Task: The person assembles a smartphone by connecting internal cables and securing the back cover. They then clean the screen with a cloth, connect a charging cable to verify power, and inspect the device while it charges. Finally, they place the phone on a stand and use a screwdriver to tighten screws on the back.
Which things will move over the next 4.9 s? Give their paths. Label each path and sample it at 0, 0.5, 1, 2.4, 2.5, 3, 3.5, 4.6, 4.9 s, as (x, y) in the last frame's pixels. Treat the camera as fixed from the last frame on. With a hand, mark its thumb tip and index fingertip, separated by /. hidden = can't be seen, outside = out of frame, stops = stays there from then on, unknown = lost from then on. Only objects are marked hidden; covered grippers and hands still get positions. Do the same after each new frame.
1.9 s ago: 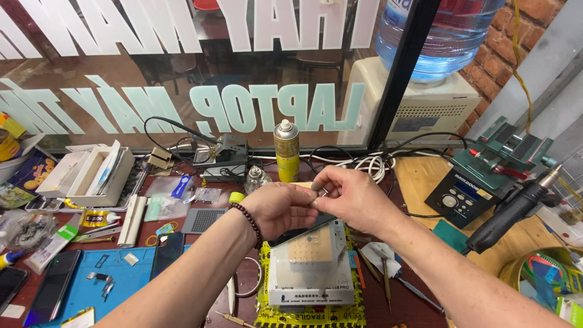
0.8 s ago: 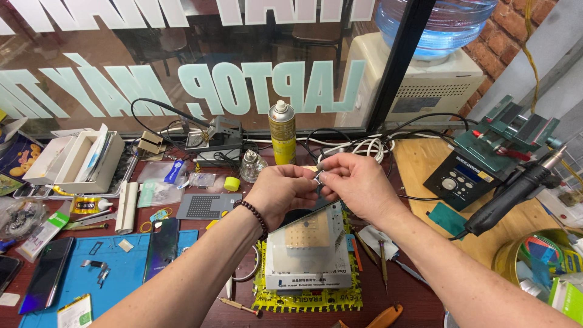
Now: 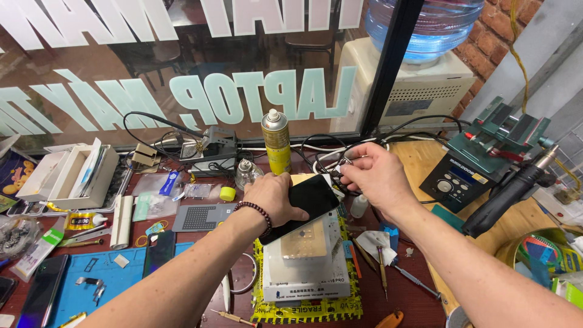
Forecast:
black Xiaomi smartphone: (302, 204) (318, 207) (319, 207) (288, 189) (281, 189) (255, 188) (216, 193) (209, 182) (209, 181)
small SIM card tray: (341, 167) (331, 174) (327, 177) hidden hidden hidden hidden hidden hidden
left hand: (304, 220)/(286, 192) (308, 212)/(303, 195) (308, 210)/(304, 192) (277, 163)/(297, 163) (276, 164)/(295, 164) (272, 165)/(281, 163) (254, 169)/(263, 165) (250, 163)/(258, 160) (250, 161)/(257, 158)
right hand: (343, 170)/(345, 159) (336, 168)/(333, 157) (335, 179)/(330, 171) (300, 184)/(304, 155) (299, 186)/(300, 160) (293, 182)/(290, 162) (271, 186)/(267, 171) (267, 181)/(268, 163) (266, 179)/(267, 161)

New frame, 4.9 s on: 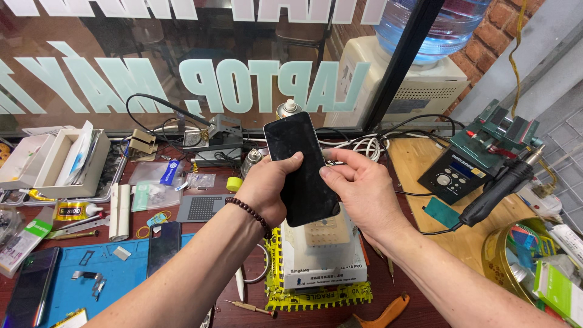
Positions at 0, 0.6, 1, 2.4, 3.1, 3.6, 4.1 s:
black Xiaomi smartphone: (302, 169) (303, 168) (303, 168) (274, 174) (244, 159) (182, 160) (147, 167)
white toothbrush: (240, 280) (240, 280) (240, 280) (240, 280) (240, 280) (240, 280) (227, 247)
left hand: (300, 154)/(305, 151) (301, 152)/(307, 151) (302, 152)/(309, 150) (276, 163)/(279, 157) (245, 147)/(248, 145) (178, 139)/(190, 138) (142, 140)/(157, 142)
right hand: (324, 171)/(319, 154) (324, 169)/(318, 153) (325, 169)/(318, 153) (294, 184)/(295, 164) (266, 167)/(266, 148) (225, 176)/(229, 167) (227, 225)/(231, 216)

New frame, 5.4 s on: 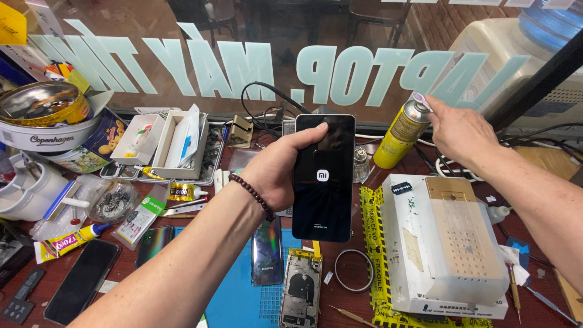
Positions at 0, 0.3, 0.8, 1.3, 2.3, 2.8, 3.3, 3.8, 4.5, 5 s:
black Xiaomi smartphone: (323, 178) (306, 186) (298, 185) (303, 186) (330, 178) (330, 182) (321, 181) (319, 183) stops
white toothbrush: (435, 113) (384, 101) (313, 136) (325, 125) (435, 112) (408, 102) (340, 130) (332, 121) (349, 126) (334, 119)
left hand: (325, 127)/(338, 143) (315, 139)/(324, 151) (301, 139)/(307, 148) (308, 139)/(308, 148) (329, 133)/(341, 142) (333, 136)/(337, 145) (325, 138)/(329, 145) (321, 138)/(324, 146) stops
right hand: (431, 118)/(426, 97) (389, 116)/(382, 82) (320, 140)/(306, 107) (333, 133)/(318, 101) (435, 118)/(429, 101) (406, 111)/(398, 80) (352, 139)/(333, 112) (360, 135)/(340, 106) (359, 139)/(340, 110) (357, 134)/(338, 106)

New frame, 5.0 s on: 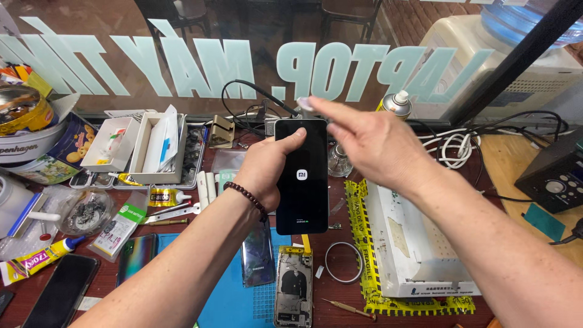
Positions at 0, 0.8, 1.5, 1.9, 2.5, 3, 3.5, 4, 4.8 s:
black Xiaomi smartphone: (302, 176) (296, 178) (304, 177) (305, 159) (293, 150) (286, 149) (287, 144) (288, 139) (25, 172)
white toothbrush: (319, 112) (344, 118) (324, 115) (355, 147) (366, 121) (319, 140) (349, 228) (380, 274) hidden
left hand: (301, 131)/(304, 140) (299, 133)/(301, 143) (304, 131)/(310, 142) (282, 118)/(299, 123) (279, 141)/(304, 128) (276, 137)/(292, 122) (275, 127)/(293, 126) (283, 124)/(305, 121) outside/(74, 128)
right hand: (340, 126)/(321, 99) (344, 134)/(326, 113) (344, 130)/(328, 103) (348, 155)/(349, 127) (361, 130)/(356, 92) (338, 159)/(325, 116) (343, 228)/(345, 229) (346, 149)/(336, 160) (10, 175)/(22, 167)

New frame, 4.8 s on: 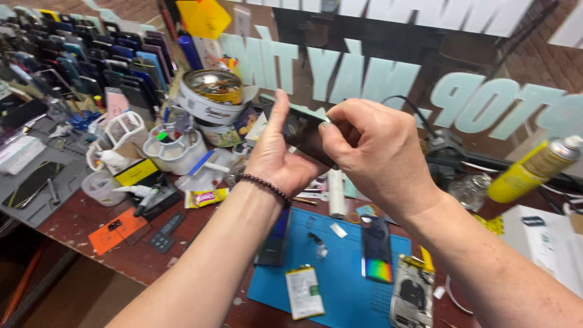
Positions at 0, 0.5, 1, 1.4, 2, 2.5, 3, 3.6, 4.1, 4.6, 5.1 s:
black Xiaomi smartphone: (302, 129) (137, 131) (9, 113) outside outside outside outside outside outside outside outside
left hand: (280, 95)/(317, 110) (136, 112)/(175, 114) (1, 96)/(29, 100) outside outside outside outside outside outside outside outside
right hand: (327, 125)/(333, 122) (114, 125)/(119, 113) (26, 118)/(36, 114) outside outside outside outside outside outside outside outside

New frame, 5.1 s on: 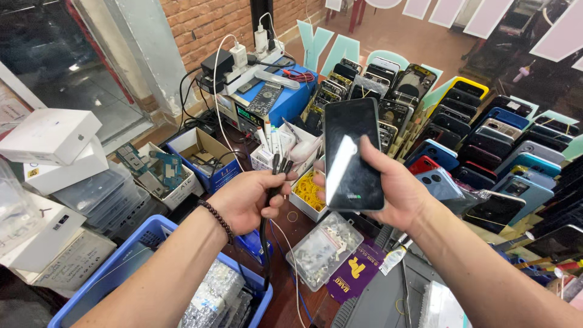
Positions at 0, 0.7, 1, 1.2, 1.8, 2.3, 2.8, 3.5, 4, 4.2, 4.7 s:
black Xiaomi smartphone: (353, 155) (329, 165) (330, 165) (332, 163) (334, 164) (335, 159) (334, 158) (343, 146) (305, 156) (290, 155) (281, 170)
black multi-head charging cable: (269, 205) (280, 234) (277, 239) (277, 242) (285, 239) (283, 243) (285, 244) (296, 234) (295, 242) (292, 241) (299, 253)
left hand: (281, 174)/(292, 179) (303, 196)/(309, 205) (306, 199)/(310, 210) (307, 201)/(309, 205) (309, 200)/(309, 201) (309, 197)/(308, 202) (310, 195)/(303, 203) (289, 181)/(275, 178) (294, 180)/(302, 179) (280, 180)/(287, 178) (276, 178)/(281, 176)
right hand: (365, 139)/(328, 155) (345, 143)/(320, 149) (341, 145)/(320, 149) (342, 144)/(321, 149) (340, 145)/(318, 152) (336, 142)/(320, 146) (334, 142)/(318, 147) (333, 137)/(321, 140) (300, 149)/(286, 152) (307, 161)/(296, 173) (306, 195)/(303, 199)

